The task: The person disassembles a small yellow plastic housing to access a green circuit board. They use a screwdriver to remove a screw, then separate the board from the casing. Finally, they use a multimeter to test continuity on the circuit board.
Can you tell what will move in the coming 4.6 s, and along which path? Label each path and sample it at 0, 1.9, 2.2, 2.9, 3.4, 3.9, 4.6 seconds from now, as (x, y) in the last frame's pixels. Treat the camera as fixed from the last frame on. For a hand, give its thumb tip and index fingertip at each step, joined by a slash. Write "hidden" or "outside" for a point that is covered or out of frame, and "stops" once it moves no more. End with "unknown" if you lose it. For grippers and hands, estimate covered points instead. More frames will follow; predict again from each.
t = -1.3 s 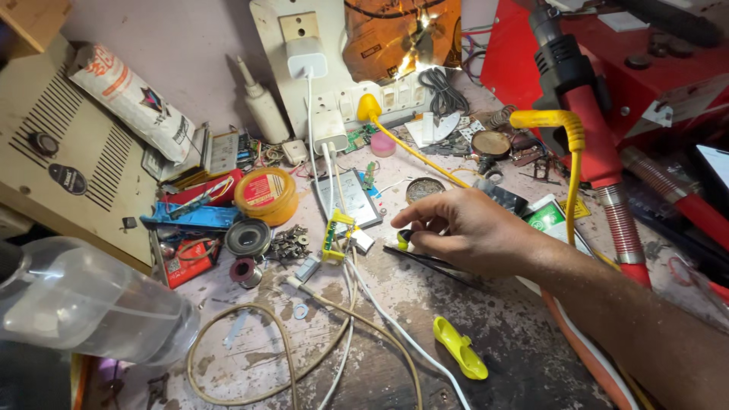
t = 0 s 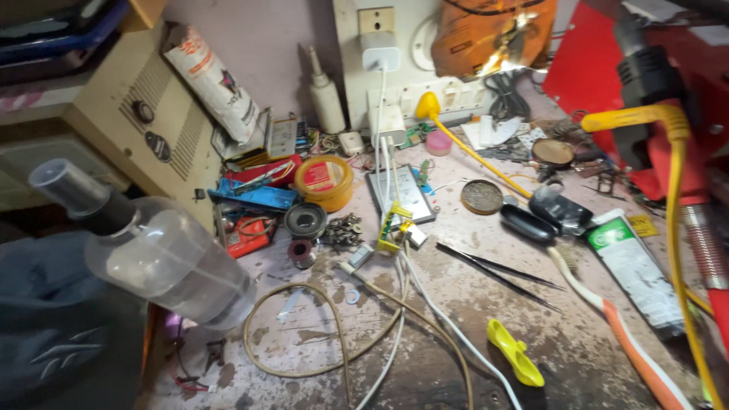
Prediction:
yellow and black earbud: hidden hidden hidden (457, 294) (460, 279) (466, 289) (466, 289)
black tweezers: (496, 269) (496, 269) (496, 269) (496, 269) (496, 269) (485, 252) (520, 282)

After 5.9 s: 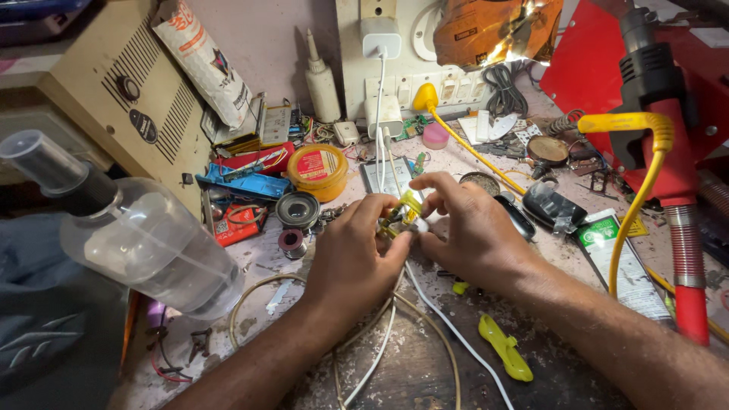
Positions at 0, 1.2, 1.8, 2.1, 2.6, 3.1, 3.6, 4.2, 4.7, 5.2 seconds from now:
yellow plastic housing with green circuit board and battery: (402, 214) (420, 221) (420, 214) (424, 212) (424, 222) (423, 221) (422, 212) stops
left hand: (407, 235)/(392, 200) (420, 248)/(408, 189) (414, 228)/(418, 200) (400, 217)/(420, 198) (416, 222)/(419, 205) (408, 212)/(416, 208) (409, 221)/(418, 203) (426, 238)/(421, 205) (421, 238)/(418, 201) (420, 232)/(417, 200)
right hand: (420, 233)/(417, 184) (452, 225)/(444, 197) (453, 223)/(455, 204) (458, 220)/(457, 201) (445, 231)/(432, 221) (446, 243)/(433, 217) (443, 233)/(442, 214) (445, 234)/(446, 222) (446, 235)/(451, 187) (445, 229)/(445, 191)

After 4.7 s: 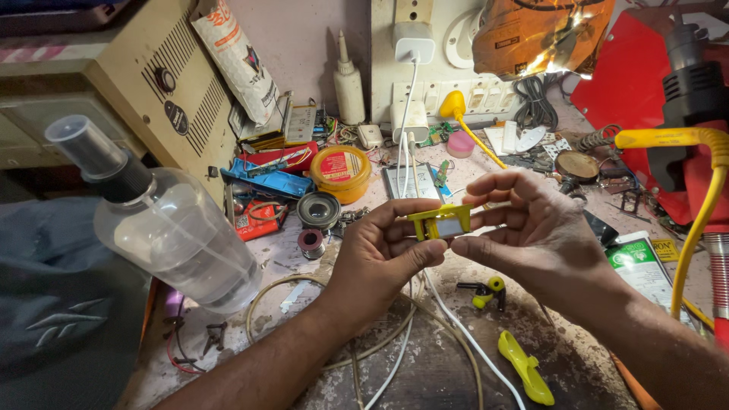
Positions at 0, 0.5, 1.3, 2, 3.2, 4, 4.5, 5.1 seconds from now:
right hand: (464, 245)/(471, 197) (463, 239)/(465, 200) (466, 234)/(461, 228) (461, 235)/(459, 229) (461, 249)/(455, 228) (457, 236)/(458, 221) (462, 239)/(451, 224) (461, 236)/(463, 220)

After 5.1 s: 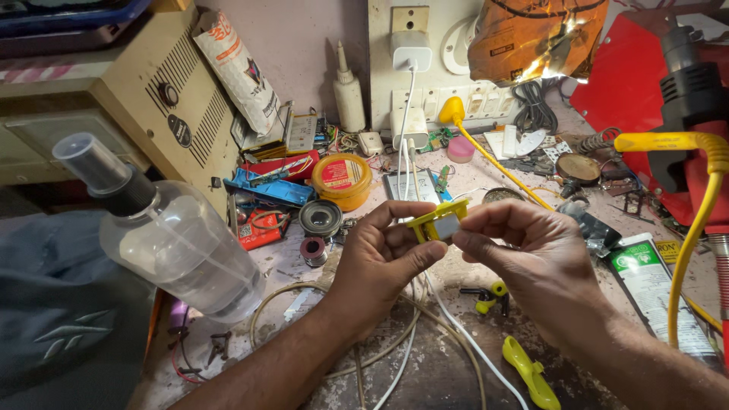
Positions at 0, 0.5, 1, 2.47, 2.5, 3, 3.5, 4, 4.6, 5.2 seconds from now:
yellow plastic housing with green circuit board and battery: (440, 221) (441, 221) (442, 224) (448, 225) (449, 224) (443, 226) (449, 230) (450, 230) (448, 238) (449, 240)
left hand: (440, 249)/(433, 214) (435, 237)/(437, 211) (435, 243)/(430, 203) (442, 247)/(435, 212) (442, 247)/(435, 212) (455, 262)/(440, 204) (459, 268)/(449, 209) (445, 250)/(435, 199) (442, 249)/(439, 208) (444, 257)/(441, 218)
right hand: (464, 240)/(466, 224) (464, 237)/(462, 203) (464, 237)/(455, 217) (460, 256)/(458, 227) (461, 255)/(457, 225) (461, 243)/(438, 221) (466, 246)/(454, 210) (470, 239)/(460, 202) (468, 242)/(453, 207) (472, 245)/(457, 210)

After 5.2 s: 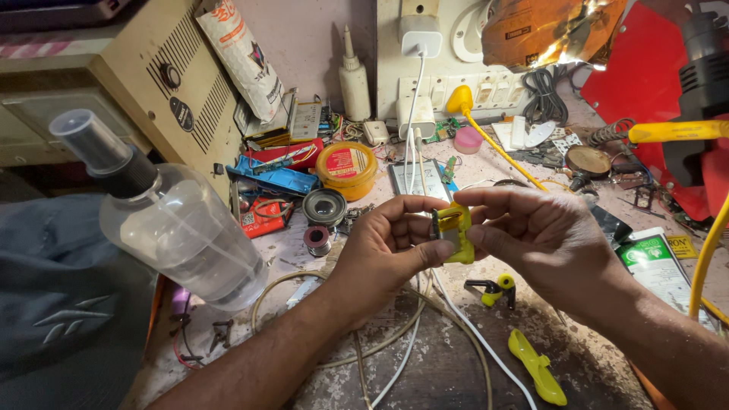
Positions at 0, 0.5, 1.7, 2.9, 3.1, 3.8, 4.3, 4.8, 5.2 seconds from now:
yellow plastic housing with green circuit board and battery: (453, 232) (452, 223) (457, 224) (454, 227) (452, 219) (457, 225) (460, 232) (450, 217) (444, 226)
left hand: (448, 249)/(446, 210) (456, 253)/(441, 205) (453, 256)/(442, 186) (458, 244)/(453, 213) (458, 245)/(445, 204) (453, 244)/(444, 199) (453, 251)/(454, 202) (450, 242)/(446, 198) (449, 237)/(447, 220)
right hand: (476, 238)/(461, 202) (477, 237)/(459, 198) (479, 246)/(463, 203) (475, 239)/(462, 207) (478, 234)/(468, 200) (481, 218)/(463, 213) (481, 216)/(471, 224) (483, 233)/(469, 203) (475, 245)/(457, 220)

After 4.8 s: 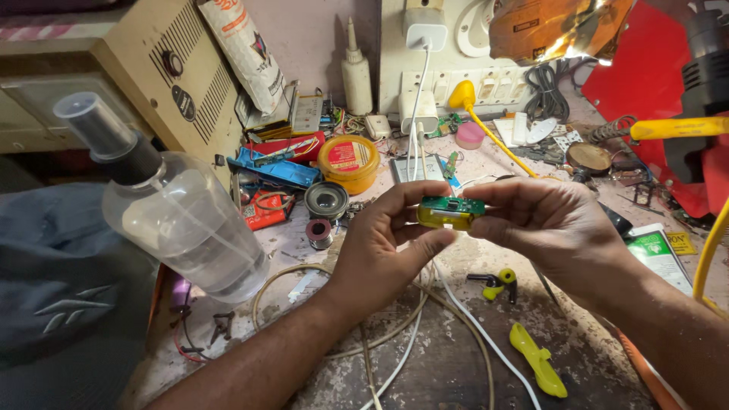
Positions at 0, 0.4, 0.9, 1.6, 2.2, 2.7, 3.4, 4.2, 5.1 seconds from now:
yellow plastic housing with green circuit board and battery: (450, 213) (444, 222) (447, 220) (450, 224) (447, 226) (450, 225) (451, 231) (463, 265) (439, 243)
left hand: (450, 237)/(446, 193) (450, 233)/(447, 216) (456, 252)/(435, 187) (463, 255)/(447, 203) (456, 248)/(439, 211) (456, 247)/(445, 218) (457, 257)/(443, 228) (463, 276)/(459, 254) (435, 251)/(433, 230)
right hand: (483, 229)/(469, 199) (475, 240)/(457, 215) (484, 240)/(463, 199) (490, 247)/(470, 212) (485, 243)/(465, 208) (489, 233)/(467, 216) (490, 240)/(470, 220) (556, 225)/(556, 220) (641, 324)/(625, 310)

